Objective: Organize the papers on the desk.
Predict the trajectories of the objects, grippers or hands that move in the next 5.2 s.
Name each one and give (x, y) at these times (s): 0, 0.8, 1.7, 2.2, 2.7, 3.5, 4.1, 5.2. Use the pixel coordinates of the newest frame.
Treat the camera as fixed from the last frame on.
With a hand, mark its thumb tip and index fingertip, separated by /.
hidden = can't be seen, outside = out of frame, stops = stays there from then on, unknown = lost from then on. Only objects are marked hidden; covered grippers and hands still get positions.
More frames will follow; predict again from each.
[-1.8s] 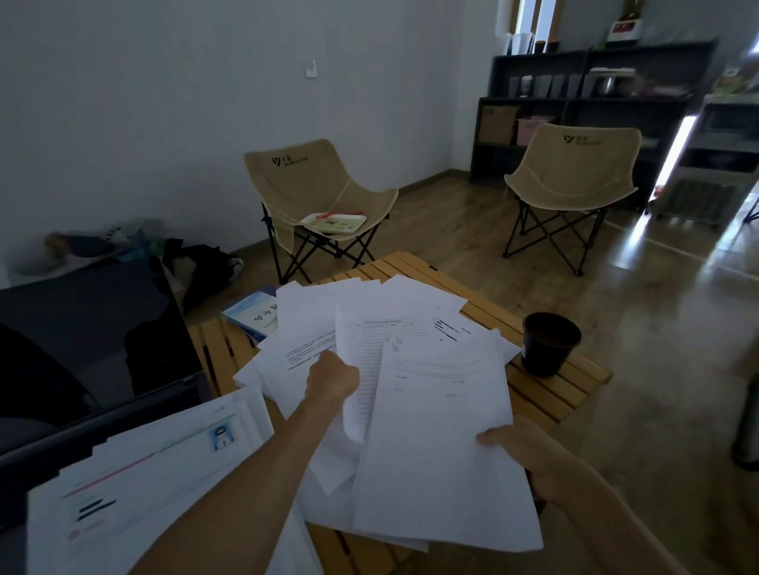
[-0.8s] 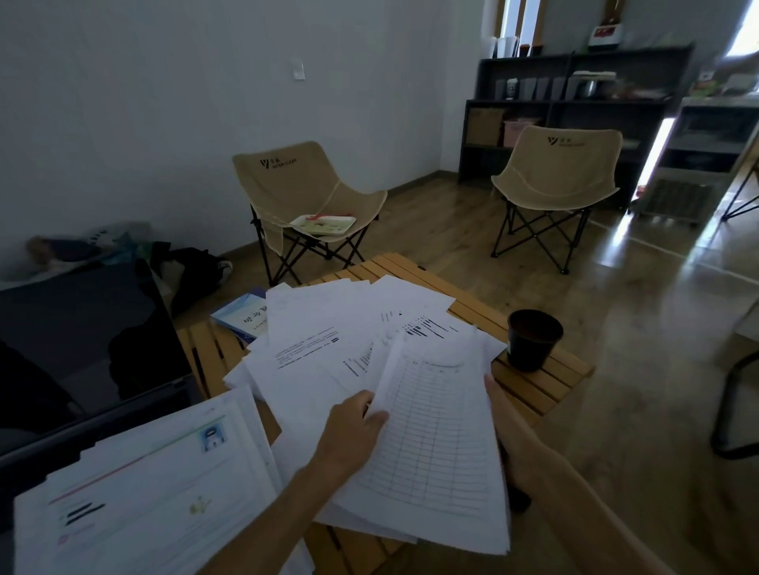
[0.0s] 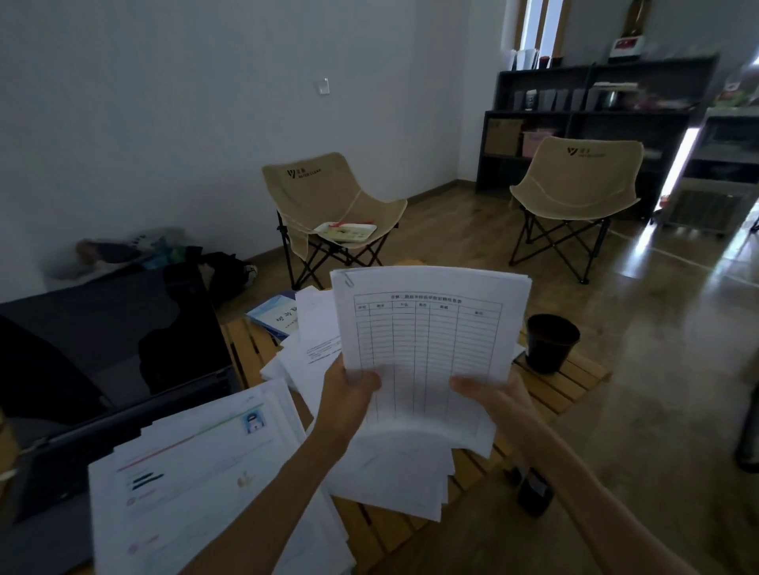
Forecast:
printed table form: (427, 353) (234, 473) (226, 522) (189, 487) (137, 488) (137, 504) (97, 543) (128, 501)
paper stack with photo résumé: (202, 486) (202, 486) outside (81, 573) outside outside outside outside
left hand: (378, 372)/(375, 344) (176, 498)/(168, 474) (139, 540)/(137, 556) (88, 509)/(66, 473) (65, 498)/(22, 450) (22, 446)/outside outside (123, 545)/(98, 515)
right hand: (449, 380)/(453, 361) (285, 457)/(282, 432) (263, 468)/(288, 438) (223, 445)/(251, 420) (187, 442)/(190, 411) (205, 452)/(220, 408) (67, 485)/(95, 381) (13, 460)/(27, 426)

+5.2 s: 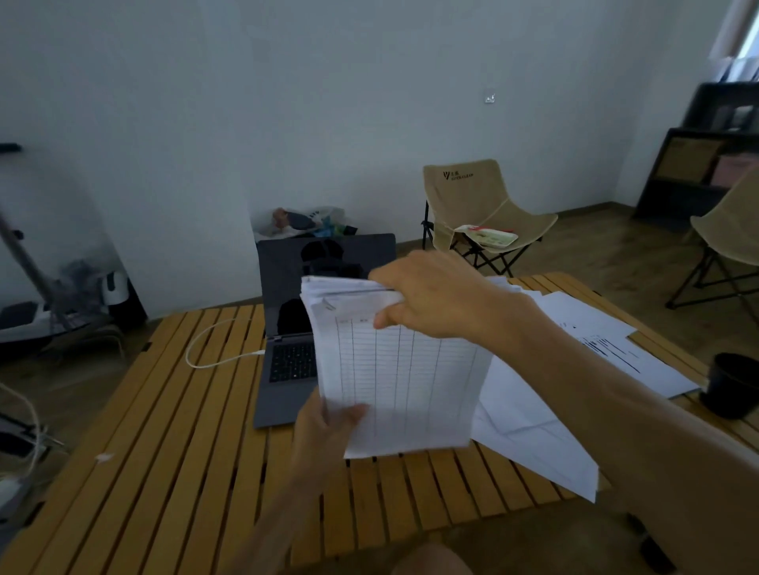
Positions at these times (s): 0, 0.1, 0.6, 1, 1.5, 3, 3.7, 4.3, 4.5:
printed table form: (401, 373) (391, 370) (402, 380) (376, 383) (364, 403) (376, 392) (361, 426) (386, 418) (394, 398)
paper stack with photo résumé: (401, 370) (391, 368) (403, 377) (377, 382) (364, 401) (374, 389) (360, 427) (311, 408) (311, 408)
left hand: (367, 409)/(353, 385) (364, 412)/(346, 384) (368, 419)/(357, 388) (314, 365)/(320, 353) (320, 369)/(323, 359) (383, 333)/(373, 325) (325, 400)/(320, 399) (444, 348)/(424, 318) (508, 379)/(505, 359)
right hand: (367, 322)/(377, 305) (364, 326)/(379, 303) (368, 342)/(373, 318) (441, 322)/(443, 294) (395, 368)/(382, 334) (402, 321)/(396, 308) (434, 407)/(434, 411) (522, 379)/(514, 386) (560, 389)/(552, 385)

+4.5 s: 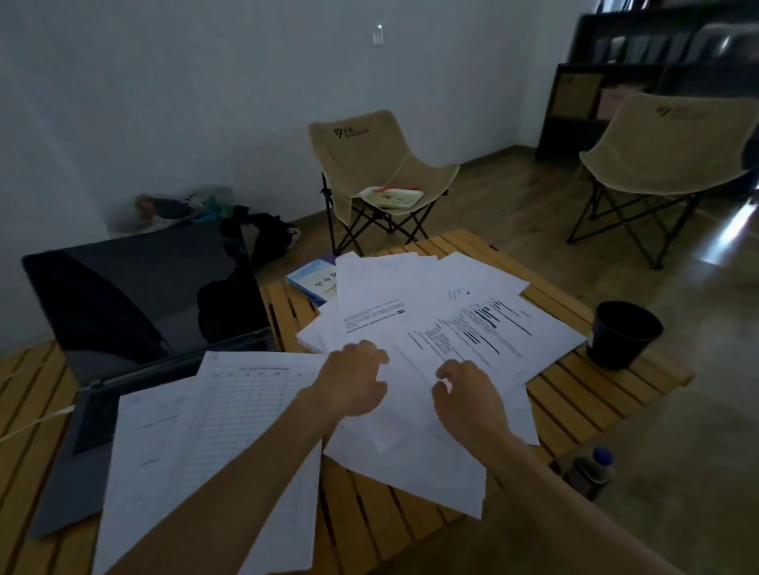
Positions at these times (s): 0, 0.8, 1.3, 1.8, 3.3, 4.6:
printed table form: (243, 439) (233, 472) (203, 493) (194, 447) stops
paper stack with photo résumé: (154, 468) (154, 468) (213, 486) (195, 469) stops
sheaf of text pages with blacked-out lines: (480, 336) (480, 336) (480, 336) (480, 336) (434, 367) (431, 399)
left hand: (386, 379)/(385, 352) (172, 399)/(169, 402) (118, 456)/(102, 443) (216, 409)/(214, 386) (373, 412)/(371, 397) (382, 366)/(371, 338)
right hand: (441, 382)/(435, 376) (314, 387)/(293, 389) (276, 406)/(272, 400) (304, 394)/(302, 377) (489, 381)/(504, 380) (480, 370)/(503, 365)

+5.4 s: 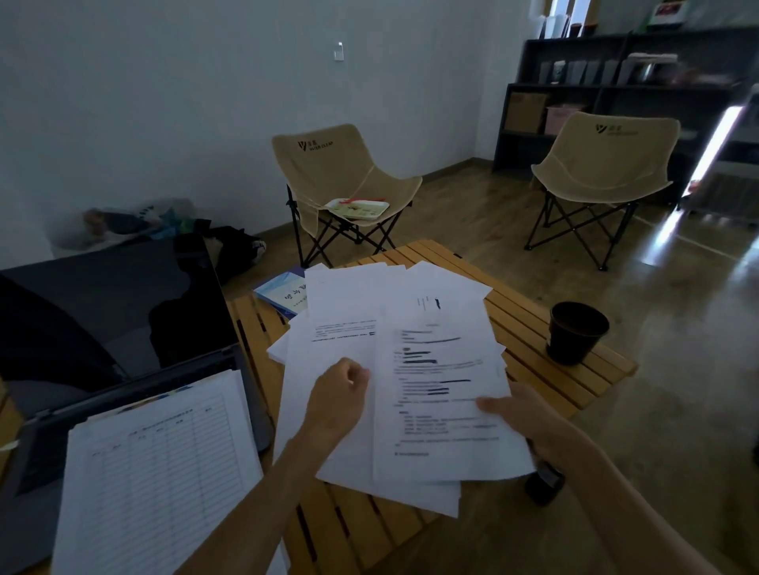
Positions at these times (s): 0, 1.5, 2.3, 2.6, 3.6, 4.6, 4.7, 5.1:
sheaf of text pages with blacked-out lines: (441, 397) (534, 492) (478, 444) (464, 441) (443, 416) (456, 435) stops
white sheet with logo header: (332, 379) (436, 438) (478, 438) (463, 441) (451, 492) (463, 512) stops
white sheet with a few printed lines: (350, 288) (350, 288) (353, 309) (348, 313) (441, 396) (452, 414) (454, 417) hidden
white sheet with text paragraphs: hidden hidden hidden hidden (345, 312) (359, 310) (391, 333) (450, 413)
left hand: (368, 371)/(363, 370) (448, 469)/(459, 425) (339, 351)/(334, 351) (334, 370)/(349, 362) (342, 354)/(336, 346) (319, 343)/(330, 331) (356, 393)/(369, 389) (365, 404)/(381, 363)
right hand: (476, 402)/(471, 394) (543, 460)/(529, 461) (507, 437)/(497, 421) (493, 435)/(492, 420) (477, 411)/(477, 393) (500, 424)/(497, 414) (510, 398)/(495, 400) (489, 439)/(481, 418)

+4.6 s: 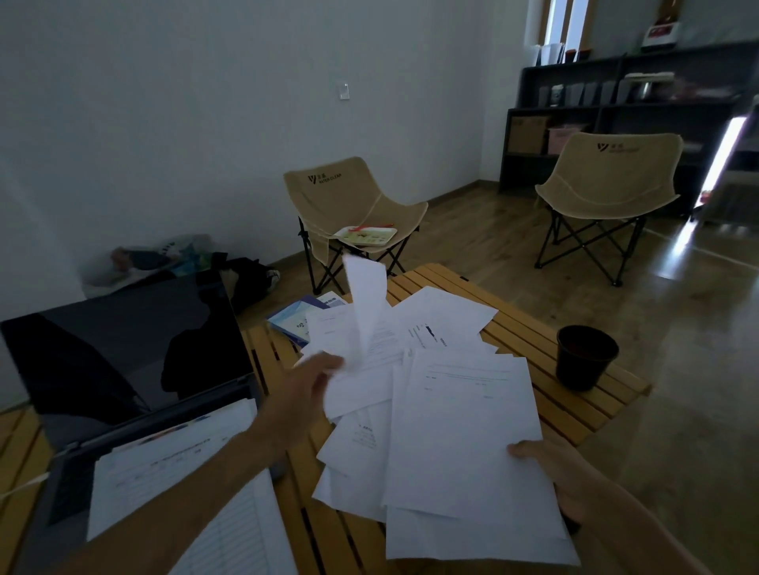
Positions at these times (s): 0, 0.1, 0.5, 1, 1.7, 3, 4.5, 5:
sheaf of text pages with blacked-out lines: (465, 460) (465, 460) (466, 461) (464, 463) (462, 468) (476, 498) (470, 411) (451, 385)
white sheet with logo header: (474, 539) (475, 538) (475, 546) (474, 546) (473, 545) (491, 574) hidden hidden
white sheet with text paragraphs: (365, 338) (397, 359) (459, 438) (461, 439) (470, 462) hidden hidden hidden
white sheet with text paragraphs: (330, 332) (330, 332) (330, 332) (352, 348) (425, 394) (425, 468) hidden hidden
letter with round stamp: (427, 332) (427, 332) (427, 332) (427, 332) hidden (459, 379) (469, 403) (451, 383)
left hand: (328, 370)/(339, 359) (364, 420)/(378, 415) (374, 430)/(389, 389) (333, 421)/(333, 410) (360, 423)/(370, 409) (401, 499)/(411, 487) (412, 425)/(406, 411) (392, 395)/(401, 364)
right hand: (510, 448)/(507, 438) (518, 421)/(503, 424) (499, 464)/(491, 442) (504, 458)/(495, 440) (513, 432)/(507, 439) (504, 369)/(498, 367) (524, 409)/(515, 395) (487, 385)/(484, 358)

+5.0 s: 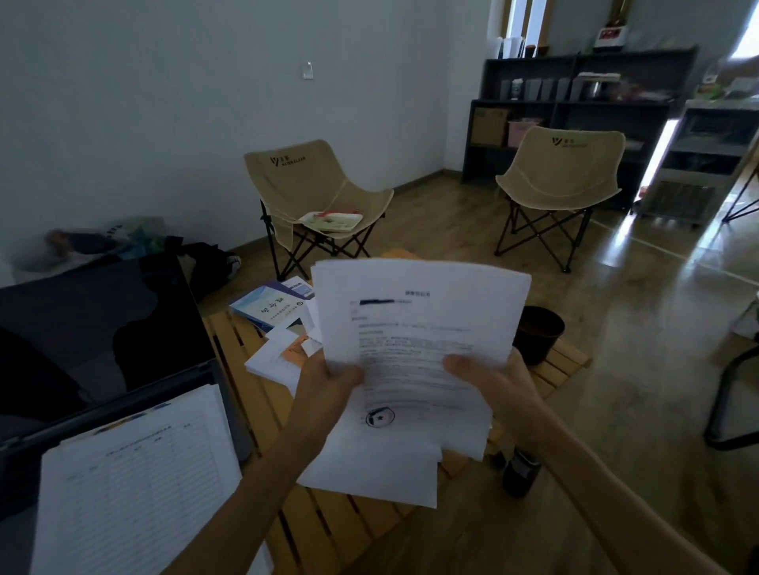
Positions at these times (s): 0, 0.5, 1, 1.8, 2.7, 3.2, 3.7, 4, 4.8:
sheaf of text pages with blacked-out lines: (415, 362) (453, 397) (455, 409) (454, 428) (453, 482) (447, 444) (436, 433) (442, 440) (449, 439)
letter with round stamp: (415, 362) (452, 396) (455, 407) (455, 428) (448, 482) hidden hidden hidden hidden
contract page with redacted header: hidden (372, 328) (384, 334) (350, 353) (432, 396) (441, 445) (436, 433) (442, 440) hidden
white sheet with headed paragraphs: (411, 295) (411, 295) (411, 295) (411, 295) (411, 295) (411, 295) (388, 310) (442, 273) (467, 406)
left hand: (359, 374)/(367, 344) (361, 348)/(355, 337) (379, 368)/(381, 334) (370, 420)/(341, 386) (342, 346)/(346, 352) (444, 354)/(452, 349) (337, 332)/(318, 326) (418, 376)/(423, 352) (378, 349)/(353, 346)
right hand: (448, 361)/(445, 336) (476, 422)/(474, 412) (481, 426)/(474, 412) (483, 451)/(475, 433) (490, 440)/(485, 432) (476, 442)/(471, 436) (481, 434)/(470, 429) (480, 414)/(470, 422) (489, 448)/(473, 423)

